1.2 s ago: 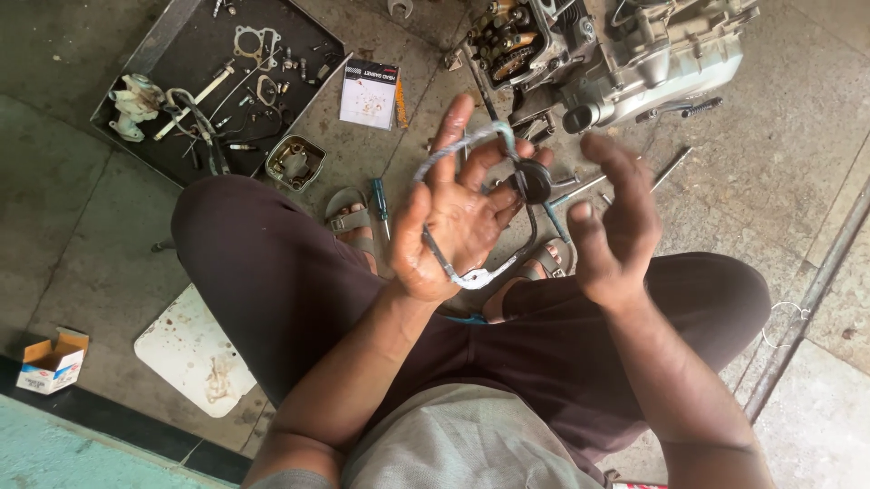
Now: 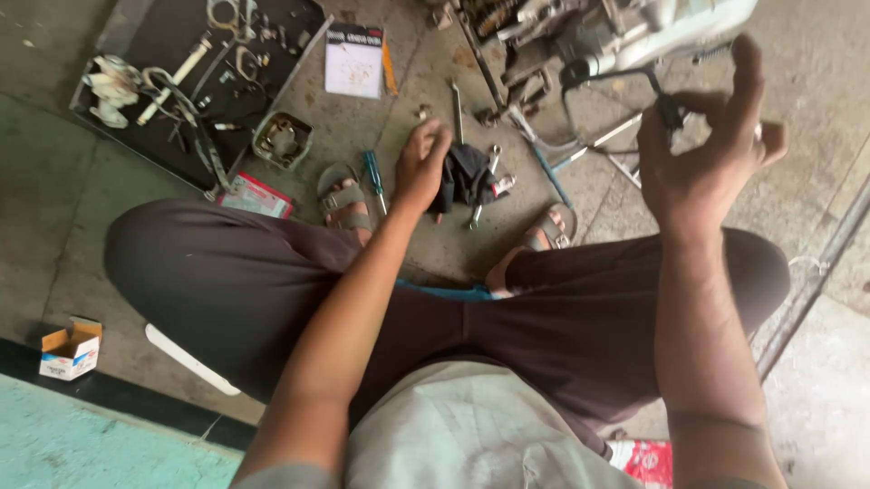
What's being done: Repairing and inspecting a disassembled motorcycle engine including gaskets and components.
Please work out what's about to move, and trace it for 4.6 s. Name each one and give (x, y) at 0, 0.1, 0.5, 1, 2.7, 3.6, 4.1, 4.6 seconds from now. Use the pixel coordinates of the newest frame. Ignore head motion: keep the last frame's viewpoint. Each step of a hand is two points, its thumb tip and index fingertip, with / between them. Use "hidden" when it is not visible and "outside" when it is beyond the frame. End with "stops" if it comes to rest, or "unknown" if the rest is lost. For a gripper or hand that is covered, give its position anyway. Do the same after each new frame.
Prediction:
rubber valve cover gasket: (625, 111) (622, 107) outside outside outside hidden hidden hidden
dark cloth rag: (466, 177) (461, 167) (458, 185) (477, 194) (407, 174) (398, 65) (361, 93) (499, 148)
left hand: (443, 137)/(439, 122) (453, 160)/(434, 138) (448, 191)/(445, 182) (462, 144)/(463, 143) (364, 116)/(399, 116) (409, 109)/(432, 98) (371, 92)/(431, 49) (404, 134)/(453, 61)
right hand: (665, 106)/(749, 43) (663, 104)/(730, 43) (597, 12)/outside outside outside (386, 164)/(378, 122) (365, 146)/(342, 95) (516, 139)/(496, 122)

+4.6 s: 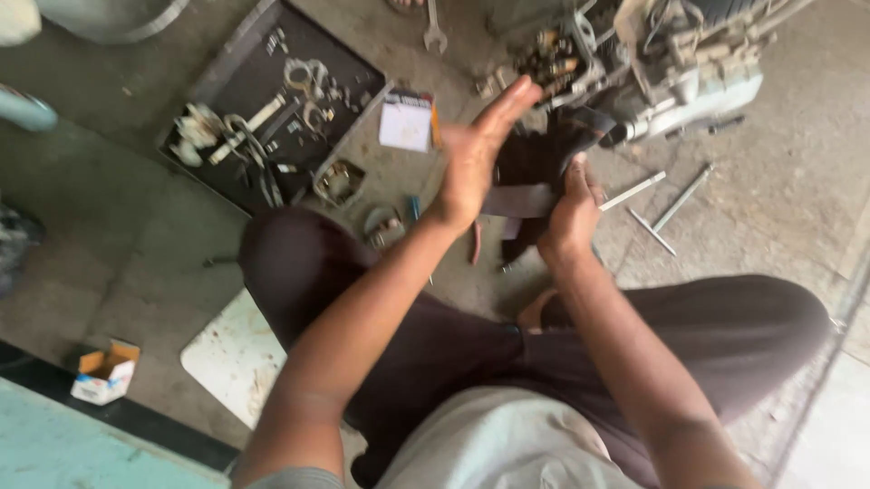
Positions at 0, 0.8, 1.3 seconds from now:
dark cloth rag: (541, 170) (561, 196) (501, 234)
left hand: (479, 140)/(519, 87) (537, 190)/(568, 170) (559, 233)/(577, 162)
right hand: (558, 162)/(538, 149) (564, 195)/(561, 177) (552, 209)/(539, 192)

